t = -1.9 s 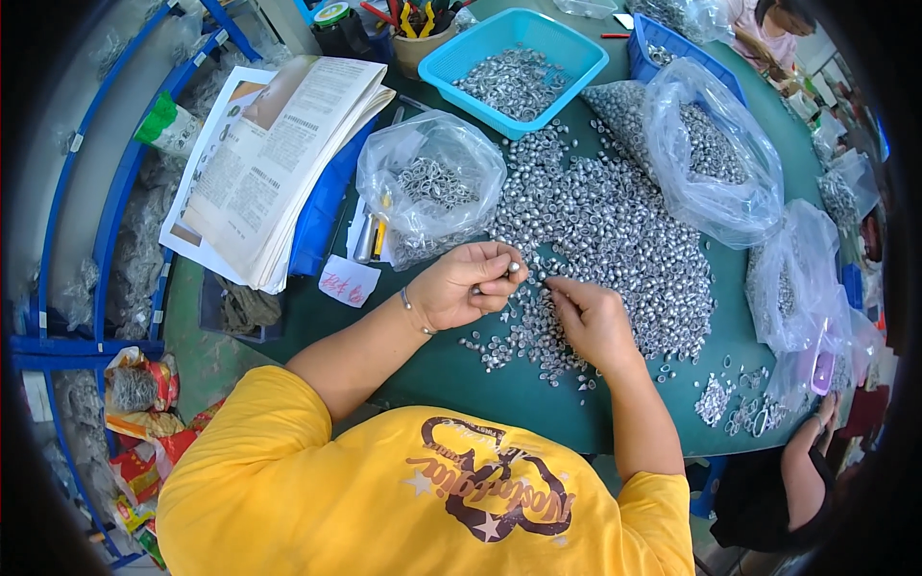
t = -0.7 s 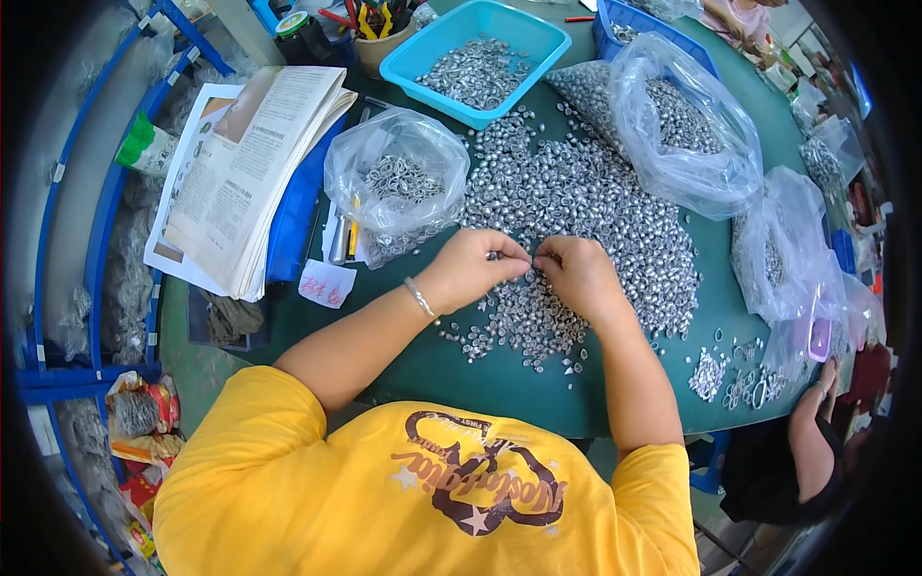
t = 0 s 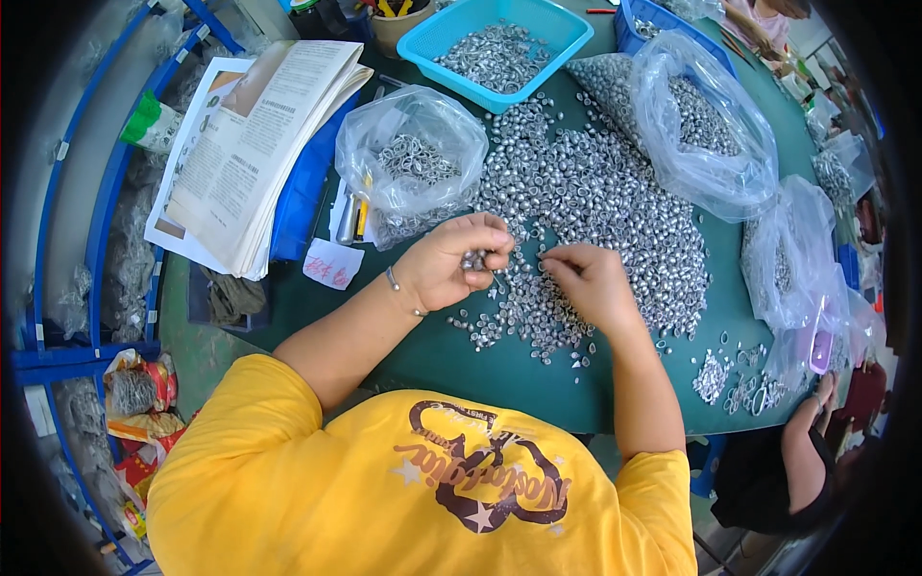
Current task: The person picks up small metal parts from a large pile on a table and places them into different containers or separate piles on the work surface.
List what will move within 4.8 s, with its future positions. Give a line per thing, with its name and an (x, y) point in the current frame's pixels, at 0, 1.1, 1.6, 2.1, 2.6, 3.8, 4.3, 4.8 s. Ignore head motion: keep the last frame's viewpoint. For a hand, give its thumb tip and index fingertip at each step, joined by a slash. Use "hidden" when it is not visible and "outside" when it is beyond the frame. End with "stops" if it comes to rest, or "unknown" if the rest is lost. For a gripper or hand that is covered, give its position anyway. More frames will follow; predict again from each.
handful of small silver metal parts: (474, 261) (545, 310) (719, 136) hidden hidden hidden hidden hidden
small silver metal part: hidden hidden hidden hidden (594, 359) (570, 359) hidden hidden
left hand: (499, 229)/(503, 239) (556, 261)/(566, 254) (524, 261)/(534, 256) (459, 264)/(464, 252) (539, 345)/(547, 338) (565, 367)/(564, 357) (524, 313)/(523, 307) (530, 349)/(535, 344)
right hand: (550, 262)/(549, 254) (554, 268)/(529, 272) (742, 122)/(719, 107) (636, 322)/(636, 316) (597, 359)/(594, 352) (572, 355)/(559, 343) (729, 197)/(722, 178) (587, 360)/(589, 348)

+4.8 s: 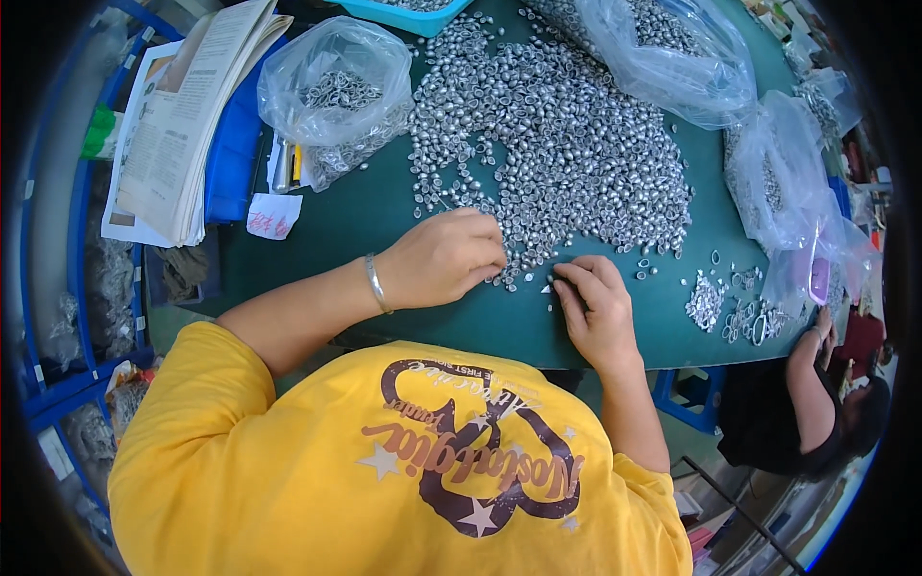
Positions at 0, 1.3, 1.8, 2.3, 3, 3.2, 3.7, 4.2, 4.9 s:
left hand: (492, 277)/(497, 271) (527, 262)/(528, 258) (524, 263)/(527, 258) (528, 254)/(532, 246) (537, 250)/(543, 241) (536, 222)/(540, 226) (540, 246)/(543, 238) (534, 239)/(540, 234) (546, 221)/(545, 221)
right hand: (561, 285)/(561, 272) (557, 260)/(561, 252) (549, 267)/(553, 263) (551, 258)/(553, 254) (585, 250)/(584, 246) (573, 248)/(577, 243) (603, 254)/(598, 247) (568, 243)/(569, 242) (604, 250)/(598, 254)

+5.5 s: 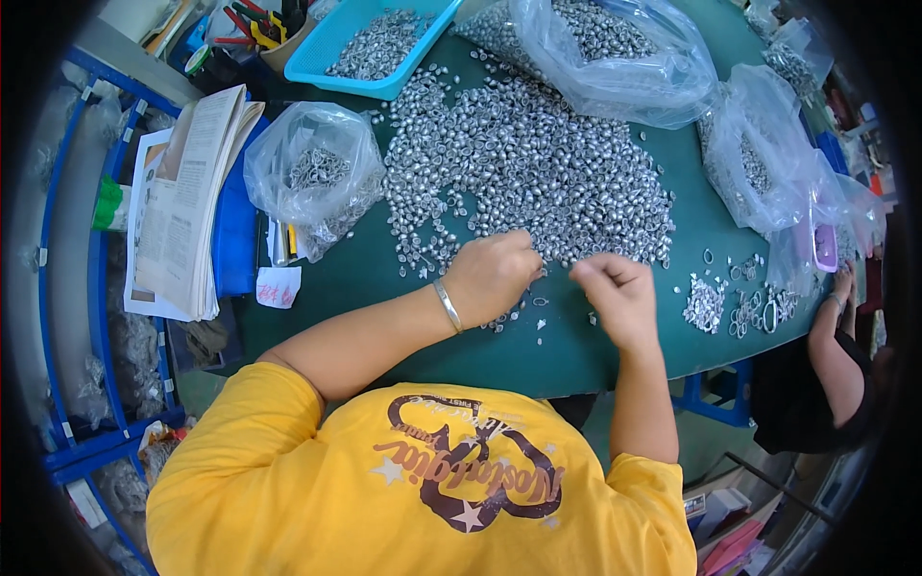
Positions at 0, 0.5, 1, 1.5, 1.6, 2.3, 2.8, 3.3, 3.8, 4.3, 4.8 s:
handful of small silver metal parts: (601, 297) (602, 291) (607, 280) (612, 270) (613, 272) hidden hidden hidden hidden hidden hidden
left hand: (533, 274)/(536, 267) (519, 250)/(520, 249) (519, 251)/(522, 252) (521, 287)/(521, 283) (528, 289)/(528, 285) (532, 288)/(532, 285) (539, 304)/(533, 297) (378, 42)/(371, 46) (547, 270)/(548, 262) (532, 234)/(535, 234) (557, 261)/(556, 257)
right hand: (580, 270)/(576, 274) (589, 269)/(587, 270) (555, 264)/(558, 259) (577, 259)/(576, 260) (582, 262)/(583, 261) (552, 270)/(555, 260) (569, 265)/(576, 264) (618, 277)/(611, 281) (588, 272)/(593, 268) (574, 265)/(576, 257) (583, 267)/(586, 262)

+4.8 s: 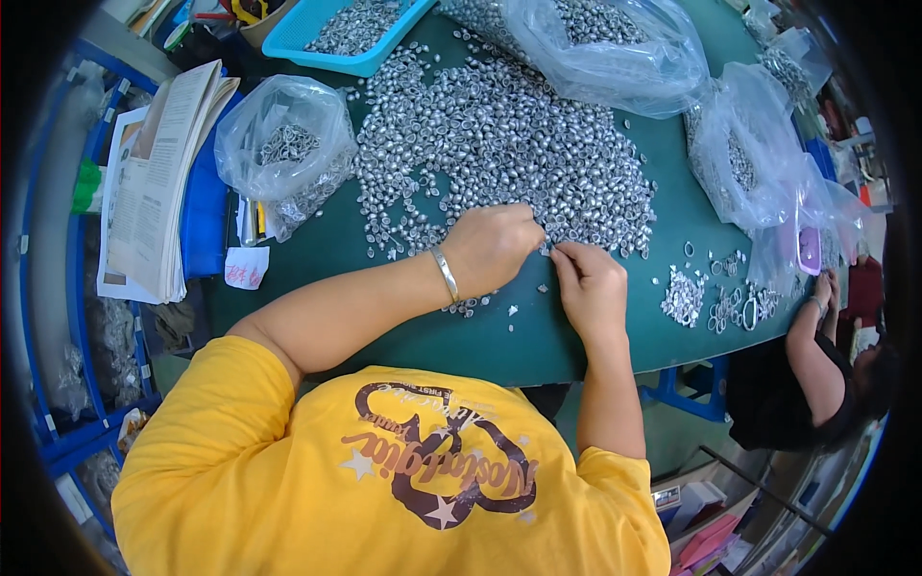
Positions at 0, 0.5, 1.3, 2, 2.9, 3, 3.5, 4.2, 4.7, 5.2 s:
handful of small silver metal parts: hidden hidden (463, 223) hidden hidden hidden hidden (412, 249) hidden hidden
handful of small silver metal parts: hidden hidden hidden hidden hidden hidden (546, 288) (534, 306) hidden hidden
left hand: (534, 246)/(533, 241) (509, 215)/(505, 218) (482, 200)/(487, 204) (489, 289)/(492, 277) (467, 288)/(463, 284) (471, 281)/(466, 286) (453, 264)/(455, 263) (442, 262)/(448, 262) (466, 311)/(464, 304) (460, 301)/(460, 296)
right hand: (561, 253)/(564, 248) (547, 245)/(551, 241) (552, 247)/(550, 240) (524, 286)/(523, 280) (505, 289)/(504, 282) (498, 290)/(500, 283) (514, 291)/(509, 288) (494, 301)/(494, 298) (486, 303)/(489, 299) (481, 316)/(480, 310)

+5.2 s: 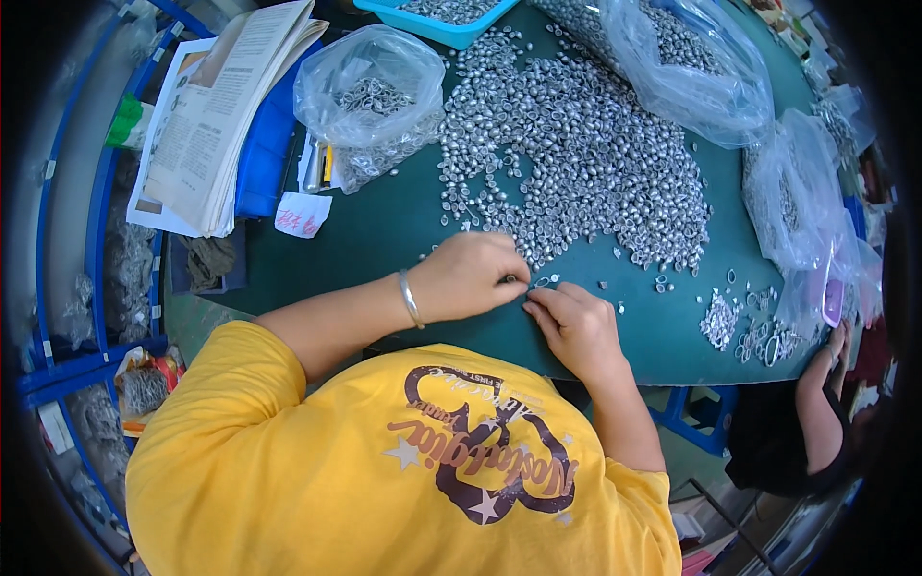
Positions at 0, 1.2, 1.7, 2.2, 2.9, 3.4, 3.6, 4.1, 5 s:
handful of small silver metal parts: hidden (450, 256) hidden hidden hidden hidden hidden (436, 231) (438, 226)
left hand: (522, 285)/(521, 280) (473, 245)/(477, 243) (486, 263)/(486, 254) (477, 261)/(475, 257) (486, 259)/(483, 252) (484, 256)/(481, 251) (478, 251)/(475, 246) (473, 239)/(475, 233) (485, 250)/(482, 243)
right hand: (537, 303)/(537, 297) (529, 272)/(528, 266) (534, 288)/(535, 287) (553, 288)/(555, 287) (560, 263)/(552, 260) (530, 253)/(527, 248) (538, 248)/(533, 247) (510, 255)/(509, 253) (508, 254)/(513, 252)

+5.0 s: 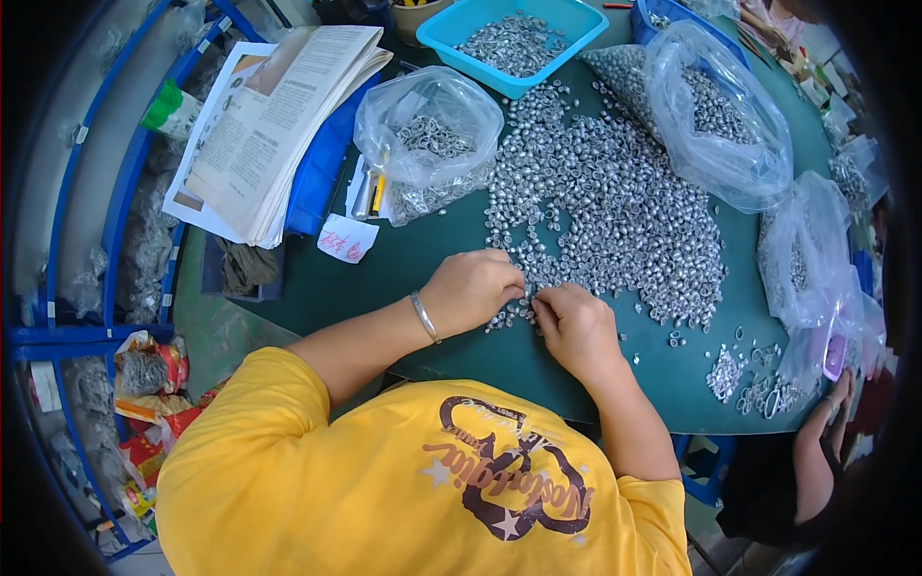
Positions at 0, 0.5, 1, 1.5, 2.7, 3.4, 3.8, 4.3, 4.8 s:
handful of small silver metal parts: (479, 268) (480, 265) (460, 254) (438, 242) hidden hidden hidden (443, 240) hidden
left hand: (519, 295)/(516, 288) (508, 273)/(506, 272) (508, 269)/(508, 258) (450, 222)/(461, 221) (489, 266)/(487, 255) (492, 253)/(486, 247) (501, 254)/(500, 246) (462, 220)/(463, 217) (492, 244)/(488, 240)
right hand: (539, 301)/(544, 299) (527, 285)/(529, 274) (533, 273)/(537, 269) (521, 279)/(522, 273) (508, 261)/(508, 256) (514, 257)/(517, 255) (525, 250)/(528, 245) (557, 234)/(549, 236) (520, 239)/(524, 236)

